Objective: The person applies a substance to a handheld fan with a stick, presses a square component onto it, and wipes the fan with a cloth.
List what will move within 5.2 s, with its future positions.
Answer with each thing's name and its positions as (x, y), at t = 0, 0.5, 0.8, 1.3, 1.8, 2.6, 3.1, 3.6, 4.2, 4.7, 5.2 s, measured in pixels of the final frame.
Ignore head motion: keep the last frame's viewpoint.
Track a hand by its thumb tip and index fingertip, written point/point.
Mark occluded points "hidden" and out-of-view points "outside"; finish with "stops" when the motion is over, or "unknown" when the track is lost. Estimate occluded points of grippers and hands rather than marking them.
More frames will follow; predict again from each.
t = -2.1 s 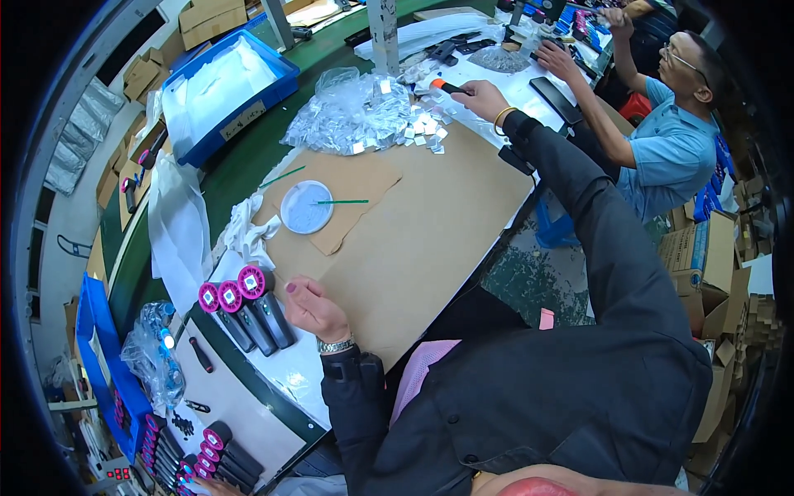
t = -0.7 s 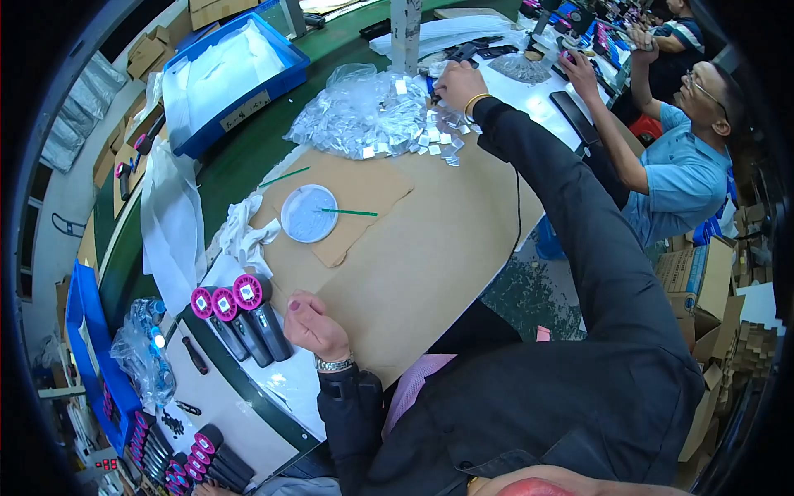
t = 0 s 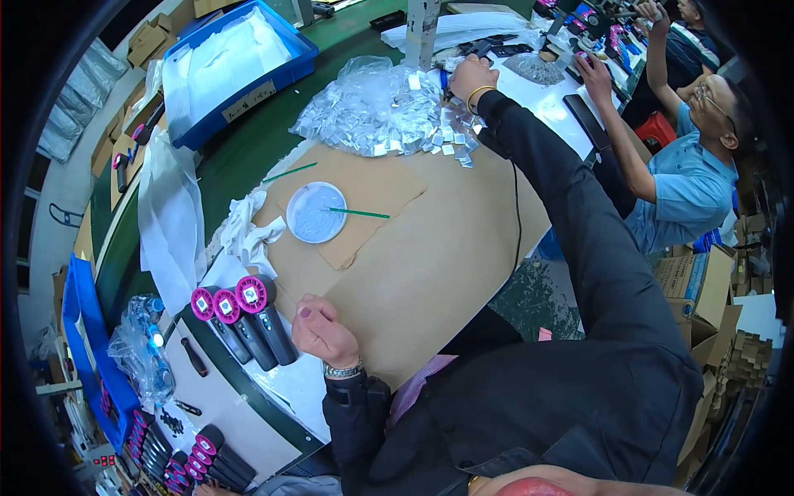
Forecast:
clear plastic bag of square components: (371, 112) (371, 112) (371, 112) (371, 112) (371, 112) (371, 112) (371, 112) (371, 112) (371, 112) (369, 105) (395, 80)
left hand: (300, 306)/(330, 316) (291, 305)/(323, 317) (288, 306)/(322, 319) (295, 303)/(326, 319) (293, 305)/(325, 318) (297, 303)/(323, 313) (305, 303)/(324, 309) (302, 298)/(325, 309) (318, 286)/(329, 297) (332, 278)/(337, 290) (341, 270)/(344, 286)
right hand: (452, 81)/(460, 77) (453, 78)/(456, 73) (447, 78)/(449, 78) (459, 107)/(460, 103) (458, 111)/(454, 108) (478, 125)/(474, 122) (463, 126)/(459, 121) (435, 151)/(436, 145) (398, 98)/(396, 99) (400, 84)/(395, 78) (425, 77)/(412, 61)

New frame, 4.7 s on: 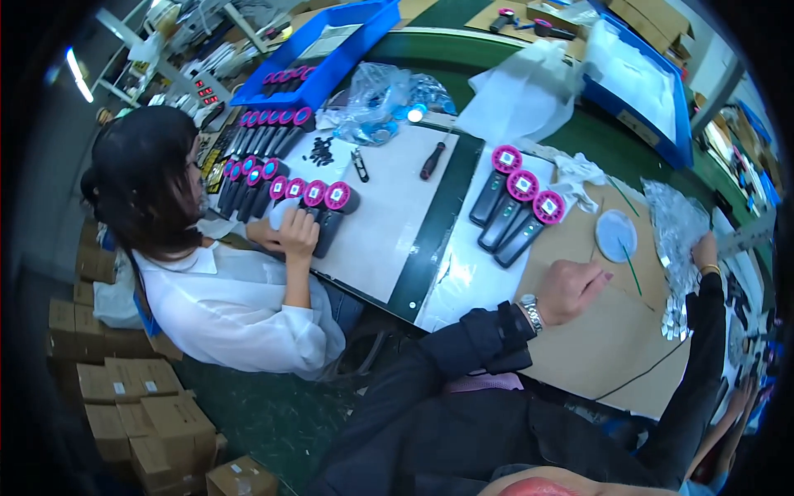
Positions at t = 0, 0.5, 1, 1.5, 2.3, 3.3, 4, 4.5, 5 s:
clear plastic bag of square components: (676, 229) (692, 238) (678, 233) (680, 228) (682, 227) (690, 238) (690, 238) (689, 233) (693, 232)
left hand: (608, 276)/(595, 282) (618, 281)/(602, 287) (614, 281)/(600, 287) (616, 280)/(602, 285) (600, 268)/(591, 278) (602, 258)/(585, 272) (605, 262)/(588, 275) (607, 266)/(589, 278) (606, 275)/(585, 286)
right hand: (698, 247)/(700, 241) (702, 262)/(709, 244) (695, 262)/(704, 243) (698, 251)/(702, 235) (702, 251)/(708, 238) (686, 317)/(689, 306) (694, 284)/(701, 264) (688, 270)/(695, 249) (692, 275)/(701, 260)

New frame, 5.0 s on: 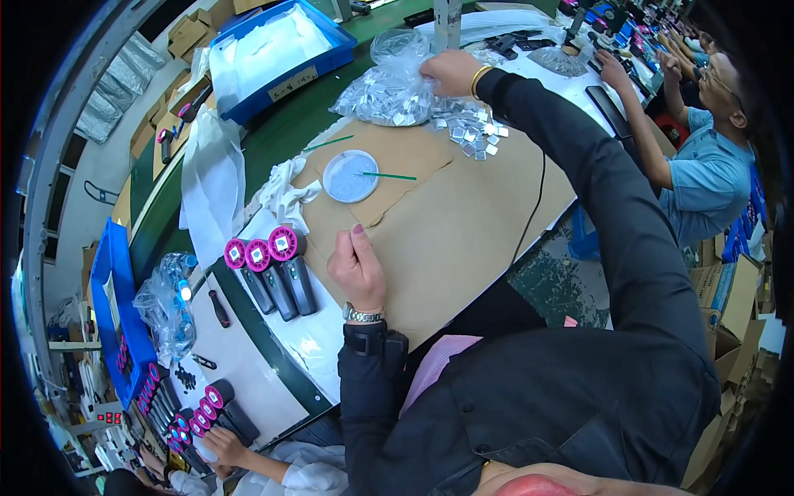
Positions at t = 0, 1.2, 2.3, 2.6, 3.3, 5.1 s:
clear plastic bag of square components: (390, 86) (415, 80) (414, 79) (401, 96) stops
left hand: (356, 225)/(361, 249) (375, 211)/(373, 230) (373, 212)/(371, 229) (369, 218)/(368, 236) (359, 221)/(363, 244) (382, 207)/(381, 201)
right hand: (439, 99)/(430, 81) (446, 72)/(432, 62) (448, 76)/(433, 67) (439, 87)/(426, 78) (427, 79)/(432, 67) (500, 116)/(497, 109)

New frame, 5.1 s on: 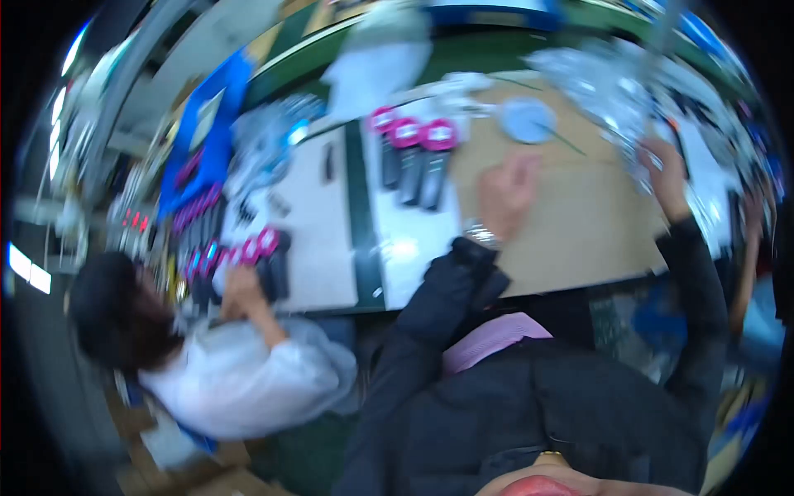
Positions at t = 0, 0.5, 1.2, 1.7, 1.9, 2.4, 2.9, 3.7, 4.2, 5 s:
left hand: (528, 165)/(528, 160) (511, 163)/(501, 162) (535, 197)/(519, 156) (494, 180)/(497, 162) (464, 173)/(479, 156) (456, 169)/(490, 158) (452, 174)/(489, 159) (440, 186)/(473, 149) (509, 176)/(506, 147) (517, 185)/(516, 165)
right hand: (643, 152)/(643, 145) (510, 155)/(505, 159) (509, 184)/(515, 193) (480, 190)/(468, 180) (459, 190)/(462, 196) (472, 193)/(473, 200) (461, 197)/(460, 197) (449, 197)/(447, 199) (478, 196)/(469, 183) (494, 201)/(484, 187)

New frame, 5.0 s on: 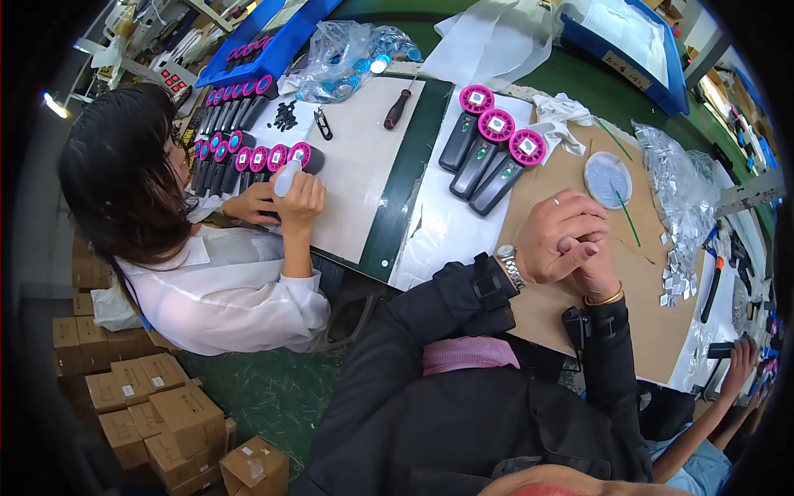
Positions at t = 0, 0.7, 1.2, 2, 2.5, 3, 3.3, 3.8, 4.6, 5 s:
black handheld fan with pink head: (725, 350) (725, 350) (725, 350) (725, 350) (711, 319) (727, 347) (653, 299) (590, 278) (568, 273) (574, 281)
small white square component: hidden hidden hidden (734, 323) (722, 308) (694, 293) (668, 280) (593, 258) (586, 249) (596, 254)
left hand: (597, 252)/(601, 230) (589, 245)/(604, 225) (586, 245)/(605, 218) (589, 219)/(584, 225) (594, 234)/(583, 243) (610, 245)/(600, 244) (605, 244)/(598, 240) (600, 233)/(596, 229) (581, 218)/(583, 215) (591, 251)/(597, 230)
right hand: (559, 244)/(558, 224) (563, 242)/(558, 222) (563, 242)/(553, 225) (660, 263)/(646, 264) (708, 311)/(722, 317) (716, 338)/(727, 340) (647, 310)/(682, 291) (577, 298)/(617, 261) (586, 285)/(618, 254) (633, 260)/(649, 240)

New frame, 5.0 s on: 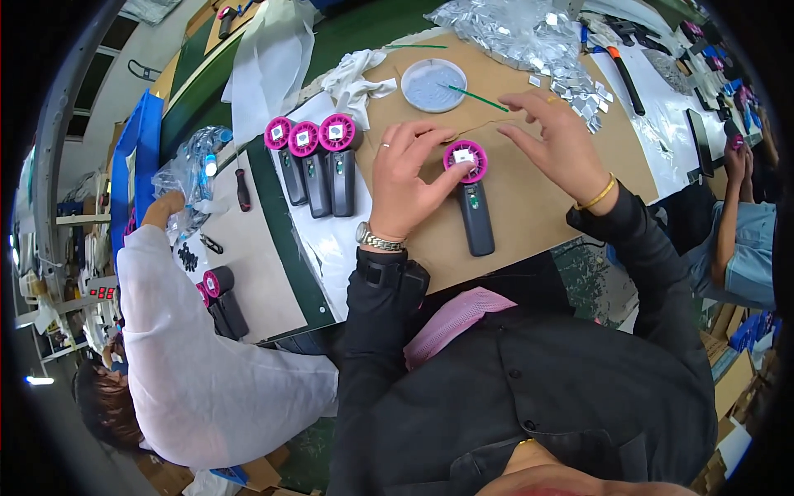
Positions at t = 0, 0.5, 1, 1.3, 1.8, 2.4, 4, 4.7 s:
green applicator stick: (478, 98) (472, 97) (475, 78) (475, 74) (468, 79) (454, 87) (489, 164) (500, 160)
small white square component: (464, 157) (463, 168) (469, 182) (465, 183) (466, 183) (466, 181) hidden (460, 167)
left hand: (457, 158)/(445, 137) (470, 177)/(462, 157) (465, 185)/(465, 172) (466, 188)/(463, 177) (465, 190)/(465, 177) (465, 185)/(466, 171) unknown
right hand: (507, 127)/(506, 97) (485, 111)/(483, 87) (493, 81)/(498, 75) (489, 73)/(497, 70) (485, 78)/(492, 79) (474, 82)/(477, 88) (529, 193)/(513, 174) (534, 179)/(526, 166)

